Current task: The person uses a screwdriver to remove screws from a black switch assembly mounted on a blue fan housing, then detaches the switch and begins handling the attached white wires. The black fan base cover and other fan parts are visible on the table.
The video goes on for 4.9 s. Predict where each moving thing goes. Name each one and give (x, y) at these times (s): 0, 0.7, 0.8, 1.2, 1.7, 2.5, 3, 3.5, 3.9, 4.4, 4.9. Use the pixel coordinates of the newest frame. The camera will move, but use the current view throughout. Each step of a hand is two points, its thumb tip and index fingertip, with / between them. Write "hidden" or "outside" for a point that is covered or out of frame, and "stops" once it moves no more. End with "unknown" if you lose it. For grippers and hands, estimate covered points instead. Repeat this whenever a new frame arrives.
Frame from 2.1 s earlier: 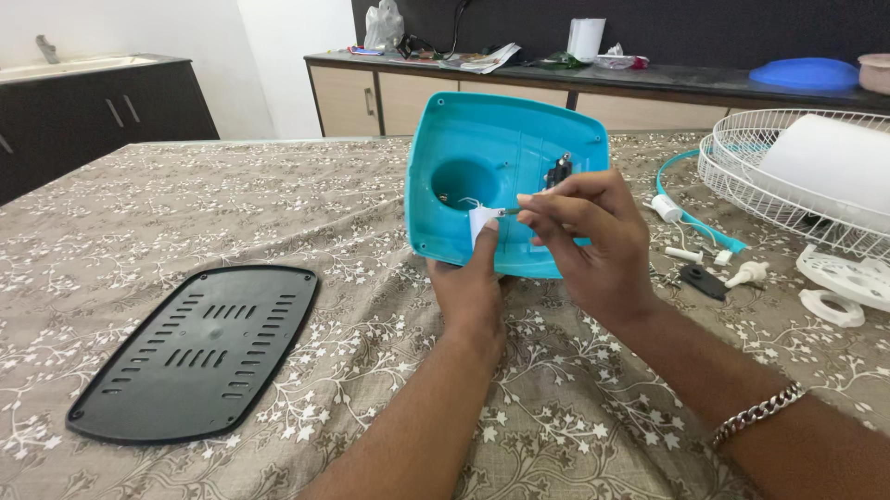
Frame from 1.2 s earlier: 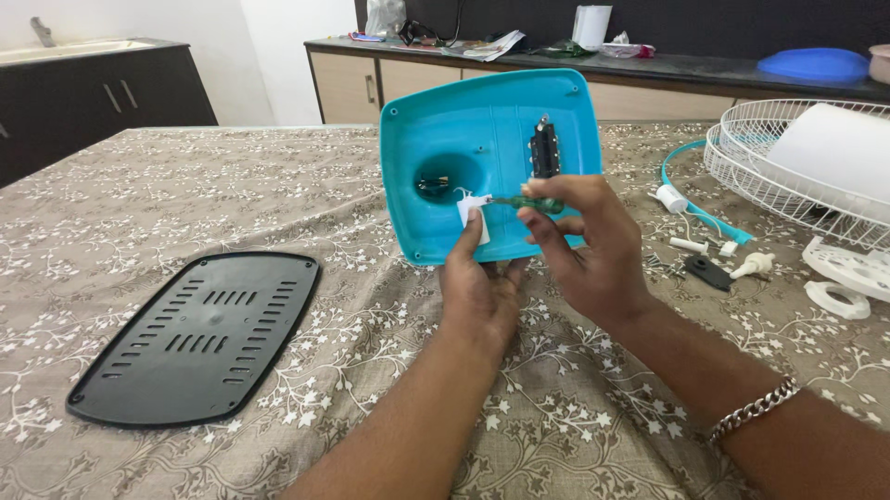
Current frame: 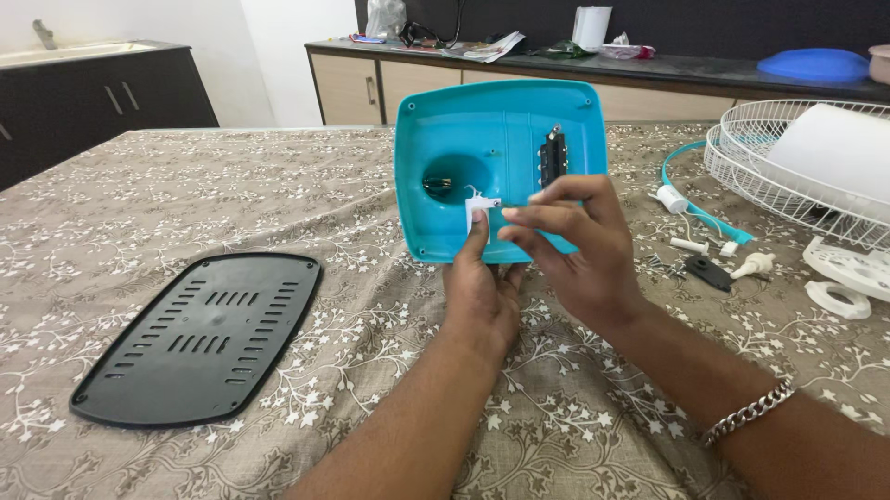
blue plastic fan housing: (501, 171) (500, 168) (500, 168) (502, 173) (502, 173) (495, 200) stops
green-handled screwdriver: (526, 211) (557, 175) (579, 162) (532, 198) (531, 199) (625, 197) (602, 234) (596, 247) (607, 245) (651, 217) (670, 222)
white cylindrical capacitor with wires: (477, 218) (476, 215) (476, 216) (479, 217) (481, 229) (567, 224) (549, 256) (544, 261) (550, 264) (567, 276) (584, 310)
small metal screw: (556, 129) (556, 125) (557, 125) (559, 134) (559, 133) (553, 162) (546, 158) stops
left hand: (475, 210)/(478, 202) (477, 210)/(473, 208) (477, 212)/(469, 209) (481, 214)/(481, 210) (430, 207)/(468, 205) (403, 188)/(376, 193) (574, 266)/(557, 220) (566, 277)/(551, 242) (570, 275)/(557, 251) (582, 275)/(566, 240) (594, 277)/(577, 275)
right hand: (503, 233)/(509, 206) (545, 189)/(549, 157) (559, 164)/(552, 152) (498, 209)/(515, 197) (499, 214)/(493, 209) (593, 204)/(585, 210) (574, 244)/(559, 248) (568, 264)/(555, 261) (578, 260)/(567, 262) (632, 233)/(615, 233) (661, 251)/(651, 238)

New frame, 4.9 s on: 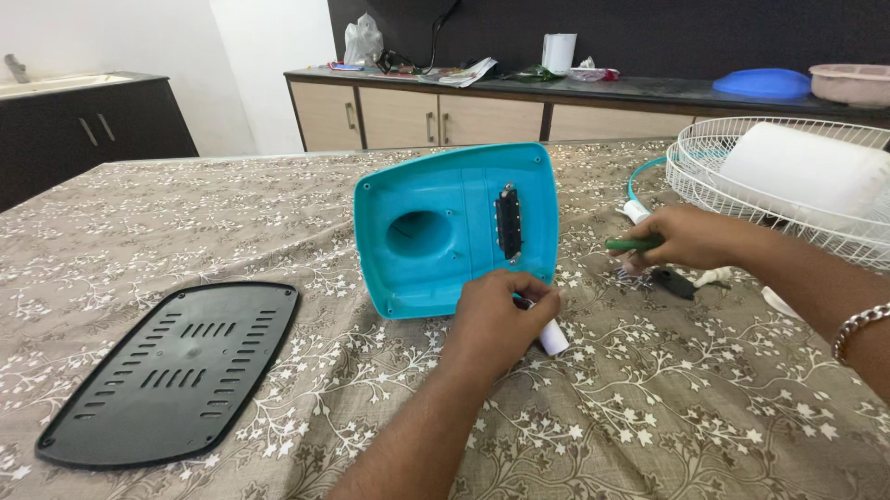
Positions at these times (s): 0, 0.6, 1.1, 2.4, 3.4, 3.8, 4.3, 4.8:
green-handled screwdriver: (636, 246) (619, 266) (610, 256) (580, 195) (374, 313) (389, 321) (483, 267) (556, 287)
white cylindrical capacitor with wires: (551, 335) (553, 361) (557, 364) (546, 362) stops
bunch of small metal screws: (626, 278) (630, 279) (622, 271) hidden hidden (369, 351) (288, 299) (288, 299)
left hand: (560, 303)/(546, 301) (575, 332)/(565, 326) (581, 333)/(568, 329) (382, 307)/(390, 329) (316, 431)/(272, 325) (379, 444)/(327, 327) (358, 396)/(308, 323) (309, 342)/(250, 293)
right hand: (628, 273)/(619, 261) (631, 283)/(619, 273) (621, 272)/(611, 257) (567, 220)/(563, 227) (365, 348)/(364, 337) (377, 369)/(361, 326) (459, 290)/(465, 288) (527, 296)/(545, 302)

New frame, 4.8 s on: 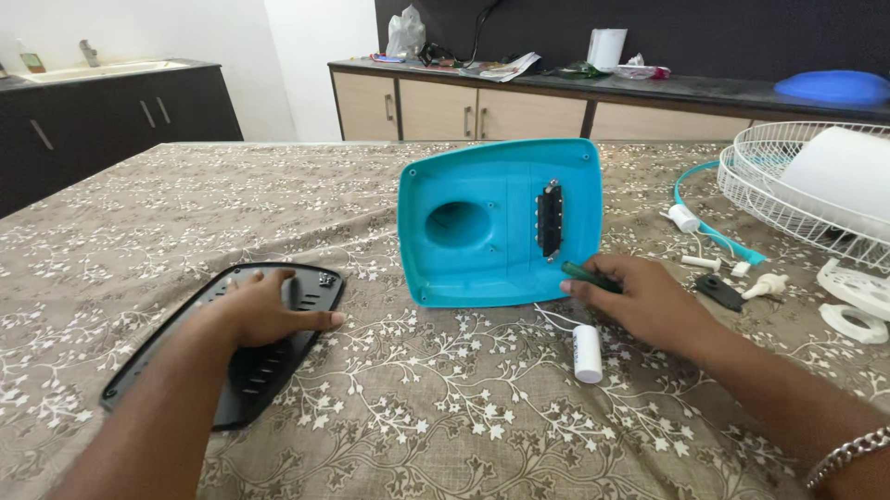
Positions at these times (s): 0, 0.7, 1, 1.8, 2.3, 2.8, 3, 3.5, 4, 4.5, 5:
green-handled screwdriver: (598, 281) (624, 274) (625, 274) (607, 269) (609, 272) (596, 279) (595, 273) (611, 264) (699, 257) (736, 270) (670, 144)
white cylindrical capacitor with wires: (587, 353) (587, 353) (596, 330) (558, 288) (564, 307) (567, 312) (571, 304) (587, 297) (691, 296) (709, 334) (709, 334)
left hand: (345, 323)/(289, 272) (609, 351)/(556, 305) (614, 357)/(603, 321) (557, 270)/(562, 255) (568, 286)/(565, 277) (499, 294)/(495, 293) (380, 295)/(370, 291) (303, 336)/(311, 329) (349, 251)/(342, 245) (548, 251)/(526, 210) (578, 223)/(560, 177)
right hand: (567, 289)/(584, 296) (602, 281)/(590, 283) (601, 282)/(596, 297) (589, 271)/(567, 271) (578, 280)/(564, 278) (575, 287)/(569, 300) (580, 281)/(575, 293) (593, 273)/(584, 283) (683, 266)/(686, 272) (707, 288)/(716, 285) (685, 120)/(639, 141)

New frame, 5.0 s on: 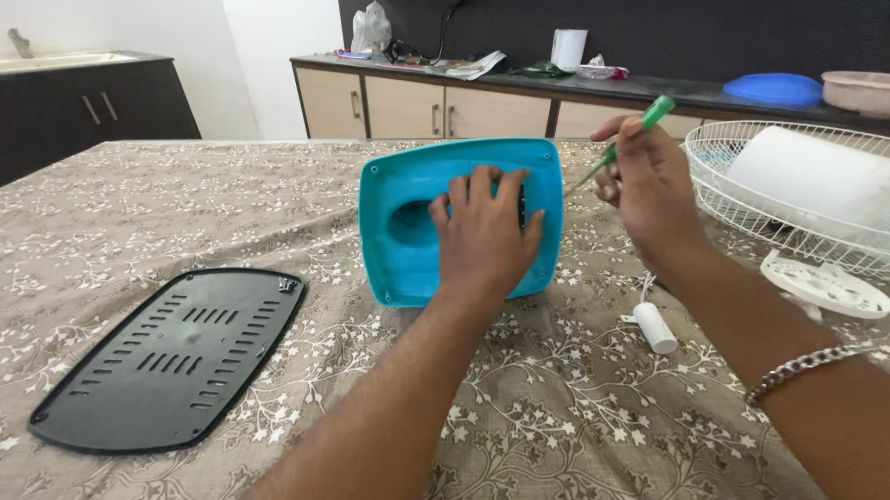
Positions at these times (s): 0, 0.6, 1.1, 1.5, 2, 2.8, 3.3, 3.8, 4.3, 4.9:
green-handled screwdriver: (622, 143) (563, 170) (547, 202) (547, 200) (532, 189) (539, 190) (545, 188) (536, 193) (530, 190) (525, 184)
left hand: (537, 221)/(519, 175) (515, 211)/(501, 179) (512, 203)/(501, 182) (509, 198)/(506, 186) (508, 196)/(505, 189) (508, 194)/(500, 177) (511, 195)/(502, 183) (522, 204)/(504, 182) (520, 202)/(510, 182) (519, 203)/(504, 175)
right hand: (634, 120)/(593, 140) (549, 176)/(561, 163) (518, 206)/(542, 193) (516, 206)/(544, 193) (516, 206)/(546, 174) (518, 200)/(538, 175) (522, 198)/(542, 173) (522, 199)/(532, 171) (531, 199)/(522, 178) (543, 183)/(524, 173)

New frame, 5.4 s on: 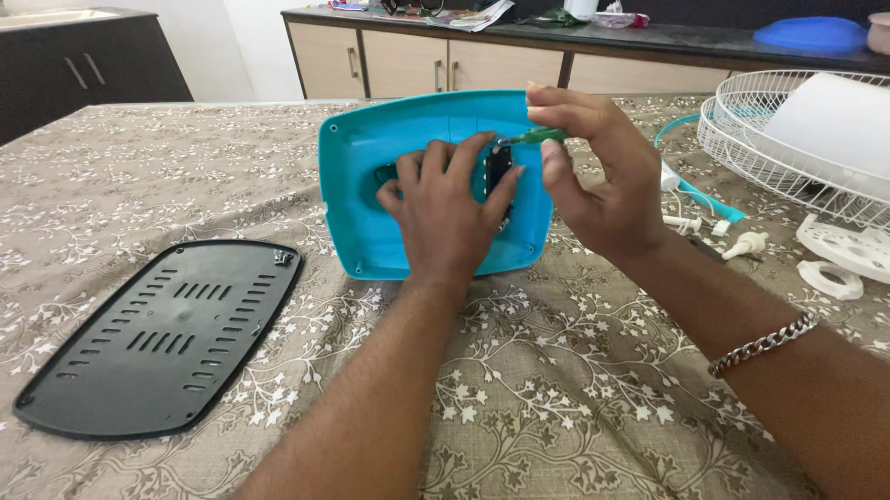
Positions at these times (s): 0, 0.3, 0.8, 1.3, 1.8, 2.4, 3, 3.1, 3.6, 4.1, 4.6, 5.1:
green-handled screwdriver: (534, 136) (535, 138) (528, 144) (531, 151) (509, 154) (616, 88) (625, 106) (605, 111) (564, 154) (549, 151) (544, 139) (542, 133)
left hand: (519, 176)/(488, 139) (520, 176)/(487, 136) (510, 165)/(497, 143) (508, 164)/(496, 135) (515, 173)/(503, 141) (512, 165)/(512, 145) (508, 162)/(510, 140) (505, 161)/(508, 143) (508, 171)/(506, 132) (510, 183)/(497, 155) stops
right hand: (547, 148)/(542, 119) (535, 147)/(541, 127) (531, 157)/(532, 131) (509, 169)/(514, 147) (518, 165)/(515, 147) (656, 45)/(641, 31) (597, 104)/(568, 96) (574, 111)/(550, 107) (523, 150)/(524, 154) (503, 156)/(529, 163) (505, 148)/(536, 155) (498, 153)/(520, 144)

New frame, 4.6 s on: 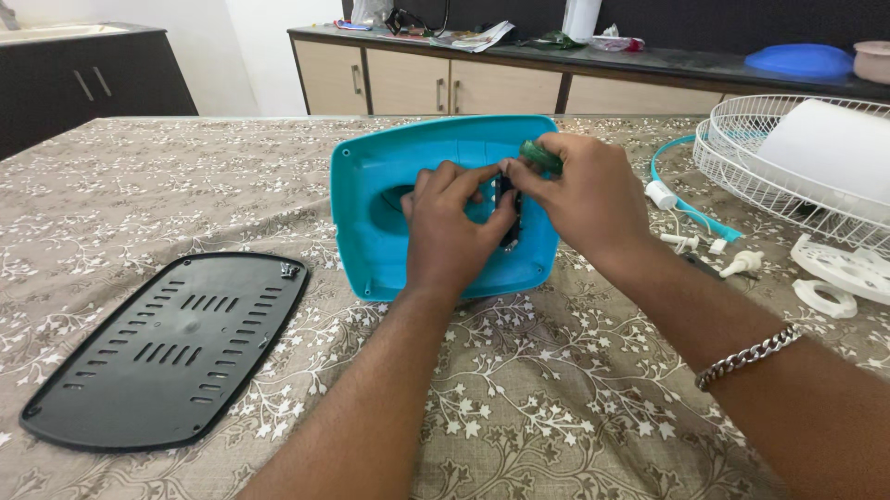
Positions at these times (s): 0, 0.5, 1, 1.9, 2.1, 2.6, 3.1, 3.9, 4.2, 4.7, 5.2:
green-handled screwdriver: (545, 158) (543, 153) (533, 161) (564, 146) (585, 173) (527, 264) (458, 300) (460, 307) (465, 309) (530, 243) (627, 154)
small metal screw: (502, 168) (498, 171) (502, 171) (510, 172) (521, 177) (472, 261) (285, 297) hidden hidden hidden hidden
left hand: (513, 203)/(504, 169) (512, 200)/(501, 172) (509, 200)/(501, 174) (502, 199)/(487, 154) (501, 193)/(490, 146) (467, 270)/(460, 252) (290, 301)/(287, 304) (246, 329)/(248, 337) (265, 357)/(266, 354) (249, 355)/(246, 329) (427, 245)/(398, 217)
right hand: (508, 167)/(537, 174) (501, 171)/(521, 163) (512, 185)/(520, 155) (516, 172)/(517, 167) (535, 181)/(539, 183) (481, 263)/(505, 258) (411, 329)/(427, 330) (432, 331)/(439, 336) (440, 331)/(442, 337) (507, 253)/(517, 267) (661, 128)/(611, 160)

